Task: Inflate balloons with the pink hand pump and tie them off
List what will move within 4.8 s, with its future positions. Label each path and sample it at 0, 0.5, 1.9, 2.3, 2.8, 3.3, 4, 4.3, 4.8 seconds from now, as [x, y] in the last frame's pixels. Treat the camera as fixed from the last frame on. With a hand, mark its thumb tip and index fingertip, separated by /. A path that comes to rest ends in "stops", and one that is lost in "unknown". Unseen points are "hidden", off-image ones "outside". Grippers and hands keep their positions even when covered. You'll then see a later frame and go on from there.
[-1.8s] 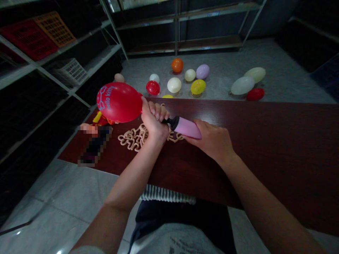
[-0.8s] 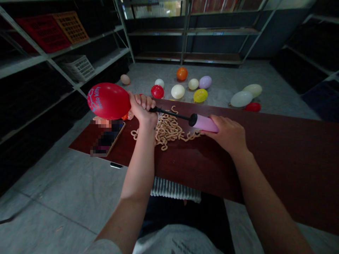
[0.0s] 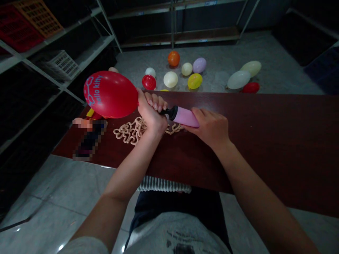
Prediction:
red Hello Kitty balloon: [111, 95] [99, 103] [116, 100] [107, 106] [86, 112] [79, 101] [102, 102] [101, 104] [75, 109]
pink hand pump: [183, 116] [178, 112] [180, 117] [178, 115] [184, 112] [185, 111] [177, 118] [178, 117] [188, 111]
left hand: [136, 87]/[150, 106] [118, 88]/[134, 102] [137, 91]/[151, 106] [124, 93]/[140, 104] [102, 92]/[120, 103] [98, 88]/[118, 102] [132, 89]/[144, 106] [126, 91]/[139, 105] [103, 91]/[114, 104]
right hand: [183, 125]/[192, 113] [186, 118]/[195, 109] [183, 125]/[192, 118] [184, 121]/[192, 109] [195, 117]/[204, 105] [194, 117]/[203, 107] [179, 126]/[189, 118] [182, 125]/[191, 113] [197, 117]/[206, 105]

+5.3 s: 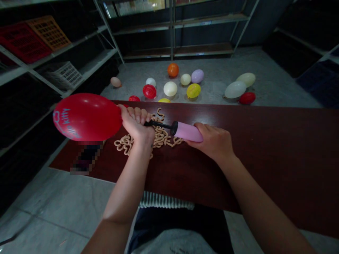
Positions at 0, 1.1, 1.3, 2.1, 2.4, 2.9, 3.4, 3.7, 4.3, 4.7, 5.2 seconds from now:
red Hello Kitty balloon: [87, 117] [88, 128] [80, 125] [111, 118] [101, 119] [90, 128] [98, 116] [105, 120] [84, 126] [72, 130] [92, 116]
pink hand pump: [183, 131] [191, 124] [189, 125] [179, 132] [179, 129] [191, 124] [179, 131] [183, 130] [187, 125] [191, 123] [180, 132]
left hand: [120, 103]/[132, 119] [114, 109]/[120, 120] [110, 108]/[118, 119] [137, 106]/[146, 122] [128, 106]/[139, 120] [115, 109]/[124, 120] [128, 105]/[141, 120] [134, 106]/[149, 121] [116, 108]/[127, 120] [103, 107]/[118, 120] [124, 104]/[139, 120]
right hand: [187, 139]/[195, 128] [201, 127]/[212, 115] [199, 131]/[209, 120] [182, 140]/[192, 132] [184, 137]/[194, 125] [205, 129]/[212, 119] [184, 138]/[193, 131] [185, 138]/[195, 130] [197, 129]/[205, 118] [203, 127]/[210, 117] [183, 140]/[192, 131]

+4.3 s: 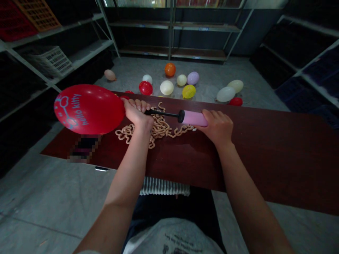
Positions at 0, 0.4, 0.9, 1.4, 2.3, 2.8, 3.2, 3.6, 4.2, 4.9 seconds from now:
red Hello Kitty balloon: [90, 109] [78, 112] [103, 98] [101, 102] [75, 110] [105, 97] [107, 102] [95, 110] [75, 110] [102, 102]
pink hand pump: [188, 117] [192, 115] [182, 123] [180, 120] [189, 118] [183, 124] [181, 122] [183, 119] [189, 119] [182, 122]
left hand: [122, 96]/[132, 108] [109, 93]/[124, 107] [132, 91]/[145, 109] [132, 92]/[144, 109] [105, 90]/[121, 106] [137, 89]/[149, 109] [139, 93]/[149, 110] [125, 97]/[135, 109] [109, 91]/[124, 107] [139, 93]/[152, 110]
right hand: [196, 122]/[203, 113] [202, 121]/[208, 112] [184, 131]/[191, 124] [182, 128]/[189, 116] [195, 126]/[203, 118] [183, 133]/[191, 126] [183, 130]/[190, 121] [189, 126]/[196, 115] [193, 128]/[201, 118] [184, 130]/[191, 121]

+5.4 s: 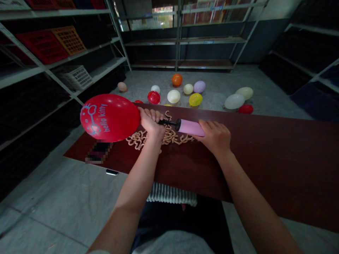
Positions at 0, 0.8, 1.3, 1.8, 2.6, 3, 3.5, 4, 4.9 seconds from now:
red Hello Kitty balloon: [110, 118] [101, 118] [120, 114] [110, 118] [101, 121] [118, 109] [108, 113] [99, 121] [118, 107]
pink hand pump: [187, 127] [192, 129] [188, 130] [187, 127] [195, 126] [187, 129] [185, 127] [192, 125] [187, 130]
left hand: [139, 106]/[148, 118] [130, 104]/[138, 116] [148, 105]/[160, 119] [139, 107]/[146, 118] [129, 105]/[137, 116] [147, 103]/[157, 117] [143, 103]/[152, 117] [131, 108]/[137, 117] [151, 102]/[159, 117]
right hand: [193, 132]/[199, 123] [195, 137]/[203, 127] [190, 138]/[197, 128] [196, 132]/[201, 123] [200, 136]/[210, 123] [188, 138]/[198, 129] [187, 136]/[197, 125] [202, 130]/[210, 120] [187, 139]/[196, 132]

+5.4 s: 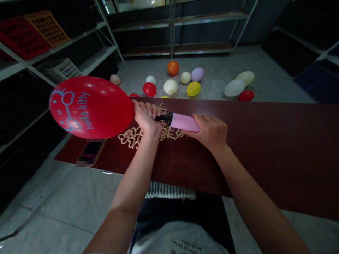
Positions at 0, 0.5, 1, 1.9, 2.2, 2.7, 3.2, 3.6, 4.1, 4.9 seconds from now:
red Hello Kitty balloon: [92, 107] [87, 120] [82, 120] [91, 106] [94, 116] [82, 117] [86, 107] [99, 111] [92, 115] [85, 121]
pink hand pump: [180, 121] [188, 119] [188, 121] [179, 122] [183, 120] [192, 116] [184, 123] [182, 124] [182, 119] [195, 117]
left hand: [134, 99]/[144, 113] [122, 104]/[129, 113] [115, 101]/[123, 113] [134, 100]/[142, 113] [129, 102]/[136, 113] [119, 103]/[127, 113] [125, 95]/[140, 111] [135, 98]/[148, 113] [130, 100]/[140, 113] [122, 104]/[130, 115]
right hand: [185, 128]/[193, 118] [197, 124]/[207, 112] [193, 129]/[206, 119] [182, 131]/[193, 118] [190, 126]/[198, 114] [203, 121]/[212, 110] [187, 132]/[197, 120] [185, 132]/[194, 121] [191, 125]/[195, 112] [206, 122]/[212, 110]

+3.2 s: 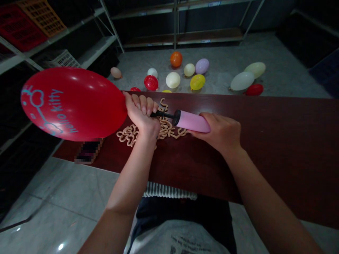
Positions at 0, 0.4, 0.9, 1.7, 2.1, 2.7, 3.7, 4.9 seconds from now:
red Hello Kitty balloon: [74, 104] [90, 108] [84, 112] [78, 118] [86, 109] [80, 95] [74, 113] [64, 119]
pink hand pump: [187, 121] [185, 122] [185, 116] [199, 114] [187, 121] [185, 120] [199, 117] [187, 118]
left hand: [121, 89]/[138, 107] [132, 92]/[146, 109] [127, 94]/[138, 109] [119, 100]/[128, 111] [131, 93]/[142, 110] [136, 93]/[144, 112] [118, 97]/[125, 111] [126, 97]/[140, 113]
right hand: [190, 130]/[201, 117] [187, 131]/[198, 118] [194, 123]/[199, 109] [211, 119]/[219, 107] [191, 129]/[200, 116] [187, 129]/[196, 115] [209, 121]/[221, 108] [192, 125]/[203, 108]

